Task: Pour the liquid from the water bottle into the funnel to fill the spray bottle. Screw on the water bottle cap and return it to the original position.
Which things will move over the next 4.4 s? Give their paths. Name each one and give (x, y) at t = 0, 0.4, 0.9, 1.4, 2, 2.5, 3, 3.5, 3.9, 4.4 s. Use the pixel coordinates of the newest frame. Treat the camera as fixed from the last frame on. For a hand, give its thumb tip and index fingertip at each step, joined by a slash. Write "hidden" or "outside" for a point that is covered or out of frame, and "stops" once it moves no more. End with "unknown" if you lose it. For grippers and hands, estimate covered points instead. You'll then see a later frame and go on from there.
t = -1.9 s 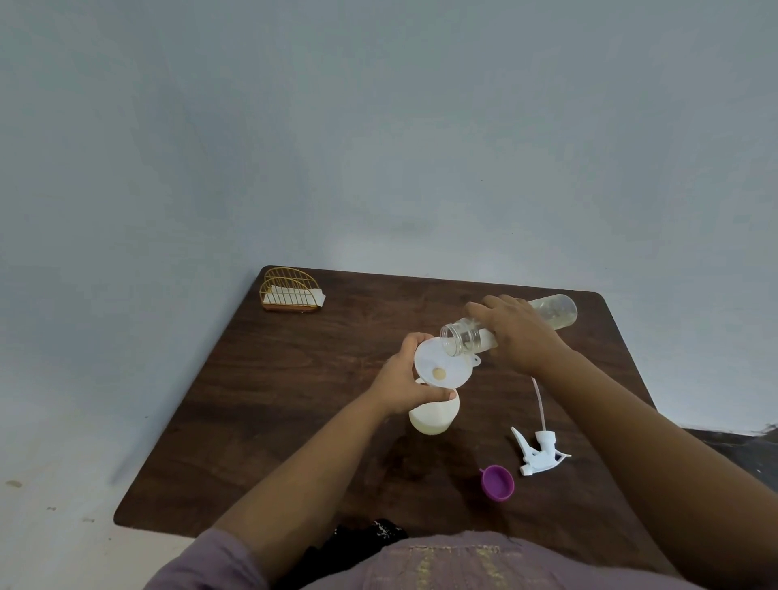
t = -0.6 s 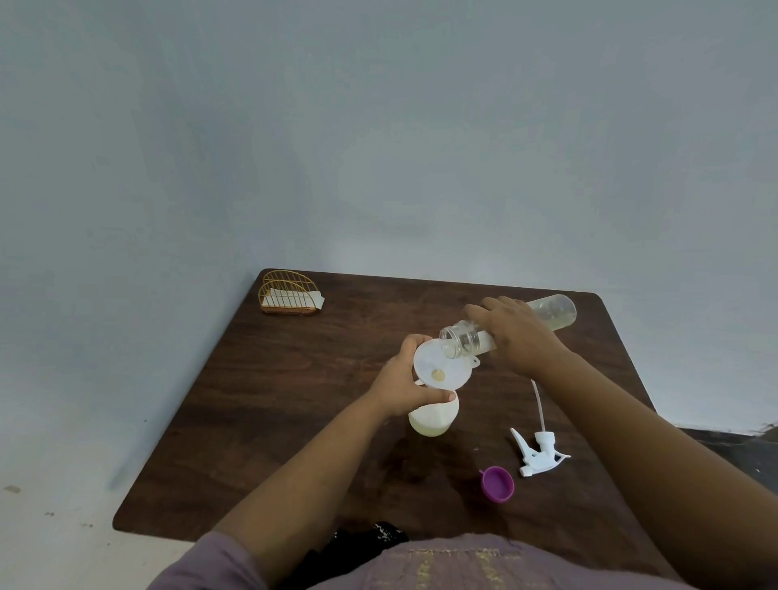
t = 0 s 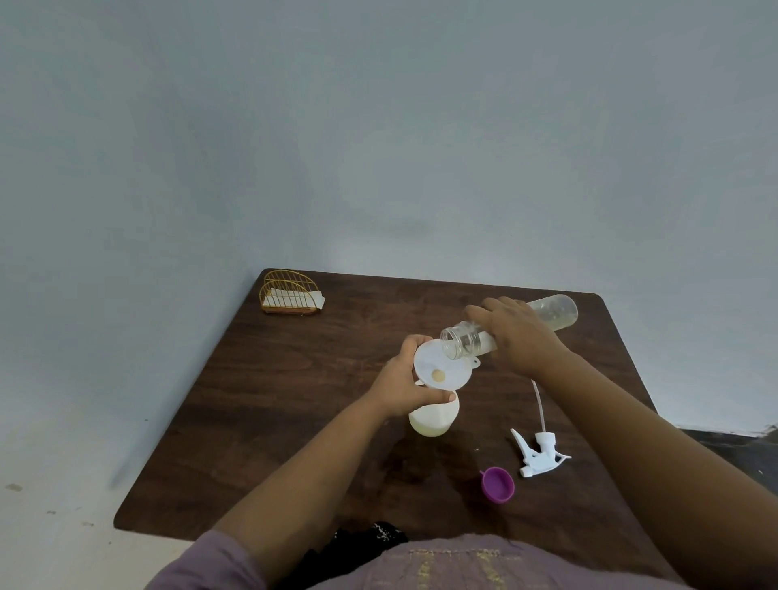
clear water bottle: (511, 326) (511, 325) (499, 335) (514, 345) (523, 367) (497, 407) (400, 432) (333, 404) stops
purple bottle cap: (497, 484) (497, 484) (497, 484) (497, 484) (497, 484) (497, 484) (497, 484) (497, 484) (497, 484) (460, 481)
left hand: (453, 394)/(431, 341) (453, 395)/(431, 342) (452, 394)/(430, 341) (454, 396)/(427, 337) (450, 403)/(423, 339) (441, 405)/(414, 342) (379, 412)/(364, 366) (339, 430)/(340, 381) (347, 421)/(345, 381) (345, 424)/(344, 385)
right hand: (485, 343)/(470, 322) (484, 344)/(469, 321) (476, 359)/(466, 324) (495, 353)/(500, 317) (502, 373)/(514, 341) (475, 415)/(485, 374) (382, 443)/(393, 398) (307, 414)/(339, 377) (467, 473)/(492, 439) (440, 478)/(462, 457)

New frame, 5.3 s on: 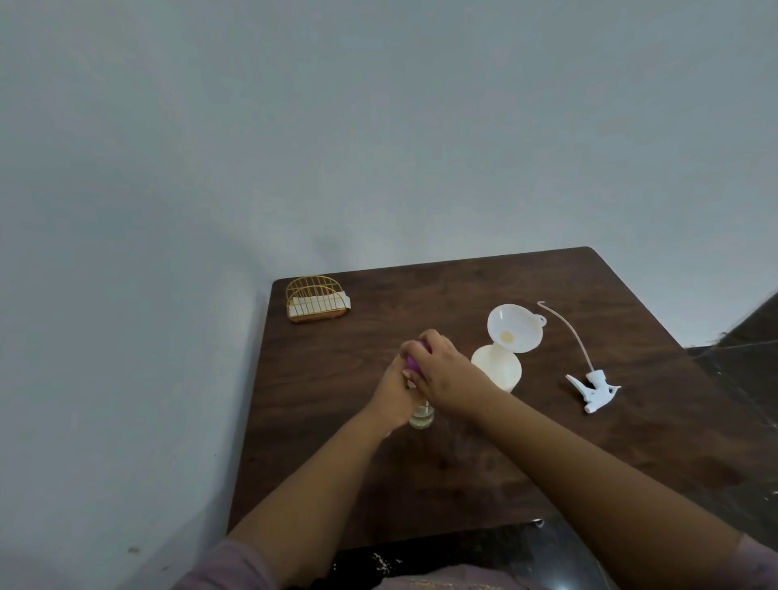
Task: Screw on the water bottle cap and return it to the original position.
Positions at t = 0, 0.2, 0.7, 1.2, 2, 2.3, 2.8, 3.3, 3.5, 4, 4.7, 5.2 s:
clear water bottle: (419, 399) (418, 412) (420, 401) (421, 399) (421, 413) (420, 413) (424, 417) (424, 419) (424, 416) (400, 291) (381, 266) (383, 266)
purple bottle cap: (416, 359) (425, 352) (415, 362) (423, 360) (412, 372) (401, 367) (402, 363) (403, 360) (406, 362) (403, 254) (375, 234) (379, 230)
left hand: (418, 355)/(431, 370) (426, 363)/(435, 372) (432, 393)/(426, 355) (438, 392)/(428, 357) (429, 391)/(430, 371) (414, 376)/(420, 377) (426, 376)/(422, 372) (425, 379)/(423, 373) (435, 392)/(426, 363) (420, 323)/(388, 283) (384, 281)/(358, 262) (404, 286)/(383, 264)
right hand: (404, 368)/(400, 349) (405, 363)/(412, 341) (405, 366)/(406, 336) (414, 359)/(439, 362) (394, 363)/(409, 352) (380, 356)/(410, 350) (396, 348)/(414, 350) (391, 354)/(411, 335) (386, 369)/(403, 341) (399, 272)/(396, 250) (381, 250)/(371, 221) (388, 264)/(391, 225)

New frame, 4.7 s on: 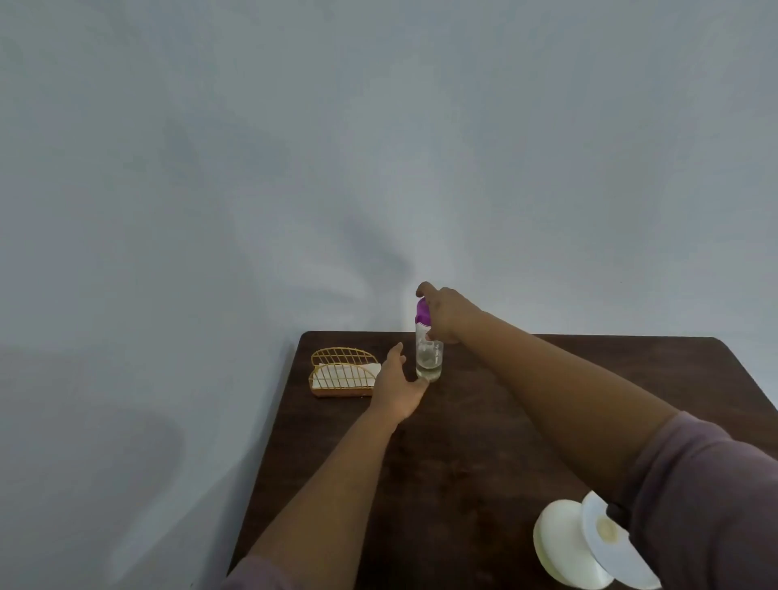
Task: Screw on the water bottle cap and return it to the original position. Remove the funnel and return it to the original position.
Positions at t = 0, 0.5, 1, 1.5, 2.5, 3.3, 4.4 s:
white plastic funnel: (614, 540) (614, 540) (614, 540) (618, 524) (613, 508) (635, 481) (631, 497)
left hand: (428, 378)/(399, 342) (455, 406)/(430, 365) (544, 547)/(521, 473) (622, 576)/(575, 497) (613, 542)/(586, 502) (616, 540)/(594, 502) (616, 542)/(588, 495)
right hand: (430, 335)/(421, 293) (436, 373)/(447, 317) (621, 495)/(654, 442) (651, 511)/(646, 493) (652, 496)/(637, 471) (667, 485)/(651, 467) (661, 496)/(646, 473)

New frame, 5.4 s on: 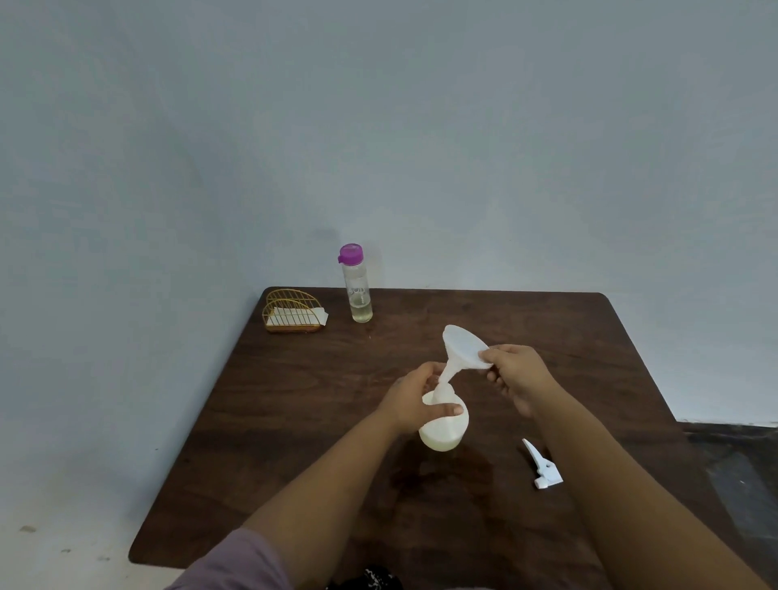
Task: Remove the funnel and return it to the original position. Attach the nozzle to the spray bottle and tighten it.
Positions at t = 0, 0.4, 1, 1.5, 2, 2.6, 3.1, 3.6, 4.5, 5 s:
white plastic funnel: (463, 350) (433, 312) (420, 284) (415, 300) (417, 310) stops
left hand: (461, 404)/(445, 369) (409, 302)/(414, 309) (409, 292)/(410, 282) (411, 309)/(399, 292) (408, 321)/(403, 301) (402, 322)/(398, 298) (406, 326)/(400, 302) (407, 348)/(410, 321) (411, 469)/(400, 423) (409, 457)/(400, 416)
right hand: (485, 354)/(478, 354) (453, 297)/(449, 303) (441, 285)/(433, 286) (436, 305)/(430, 298) (437, 315)/(429, 306) (429, 317)/(431, 298) (434, 318)/(437, 295) (469, 356)/(472, 327) (509, 501)/(538, 454) (519, 467)/(539, 450)

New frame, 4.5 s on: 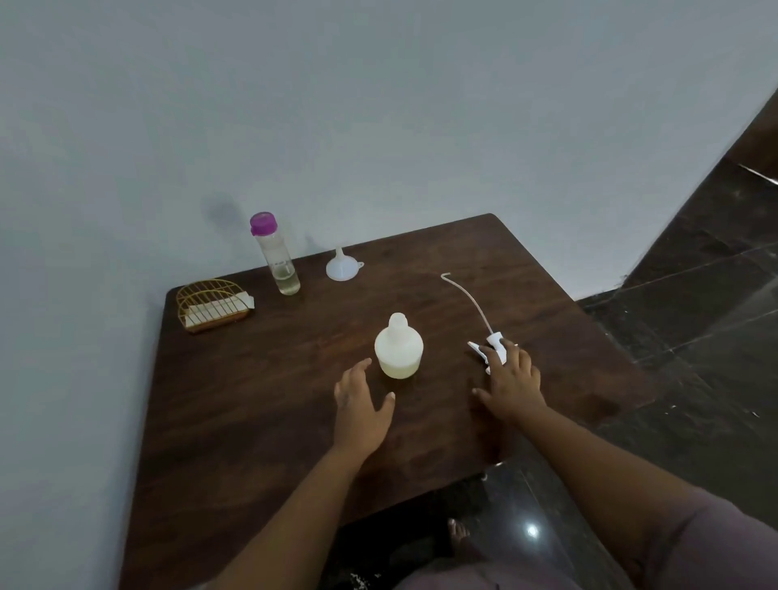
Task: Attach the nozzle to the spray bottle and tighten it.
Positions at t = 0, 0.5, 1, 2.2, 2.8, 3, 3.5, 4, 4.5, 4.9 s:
white spray nozzle with tube: (495, 353) (482, 354) (491, 372) (485, 342) (453, 244) (420, 236) (384, 269) (385, 290) (385, 294) (388, 297)
left hand: (390, 393)/(368, 360) (385, 385)/(365, 355) (378, 342)/(360, 314) (398, 323)/(396, 306) (405, 326)/(397, 313) (405, 326)/(398, 315) (404, 323)/(399, 312) (407, 326)/(403, 317) (404, 324)/(400, 320) (400, 332)/(400, 317)
right hand: (473, 390)/(483, 346) (471, 363)/(481, 346) (475, 345)/(464, 327) (482, 345)/(463, 313) (443, 256)/(446, 245) (417, 249)/(419, 236) (384, 278)/(381, 267) (390, 313)/(383, 296) (396, 324)/(395, 307) (388, 324)/(404, 318)

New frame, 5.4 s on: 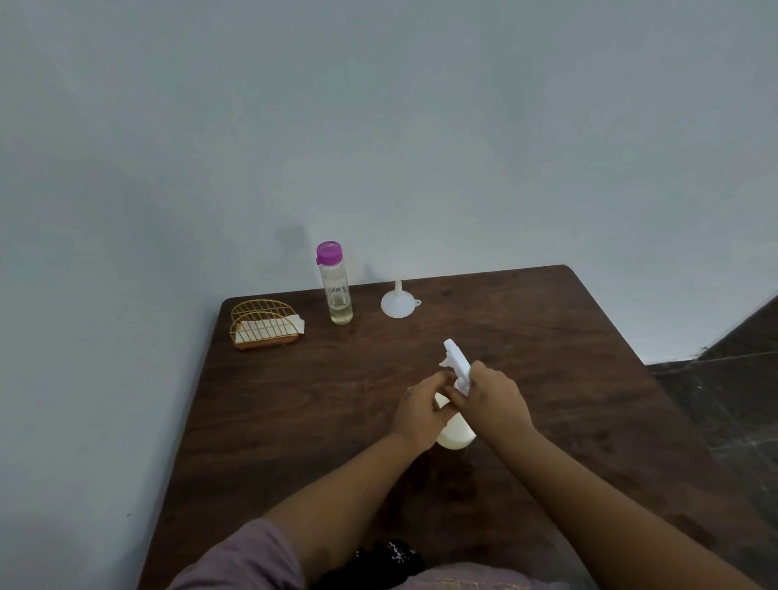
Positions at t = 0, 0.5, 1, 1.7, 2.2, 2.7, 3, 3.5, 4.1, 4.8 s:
white spray nozzle with tube: (458, 365) (462, 370) (471, 372) (470, 375) (471, 375) (472, 377) (470, 375) (473, 375) (471, 375) (456, 378)
left hand: (460, 402)/(462, 389) (465, 394)/(460, 382) (454, 405)/(462, 383) (455, 403)/(461, 386) (455, 404)/(458, 389) (456, 401)/(455, 393) (457, 401)/(461, 385) (461, 403)/(461, 391) (467, 411)/(451, 393) (459, 422)/(454, 394)
right hand: (448, 383)/(474, 391) (463, 389)/(462, 382) (453, 396)/(473, 393) (449, 395)/(468, 384) (450, 393)/(466, 387) (454, 397)/(467, 395) (451, 395)/(462, 384) (453, 395)/(461, 390) (454, 394)/(457, 390) (443, 387)/(445, 371)

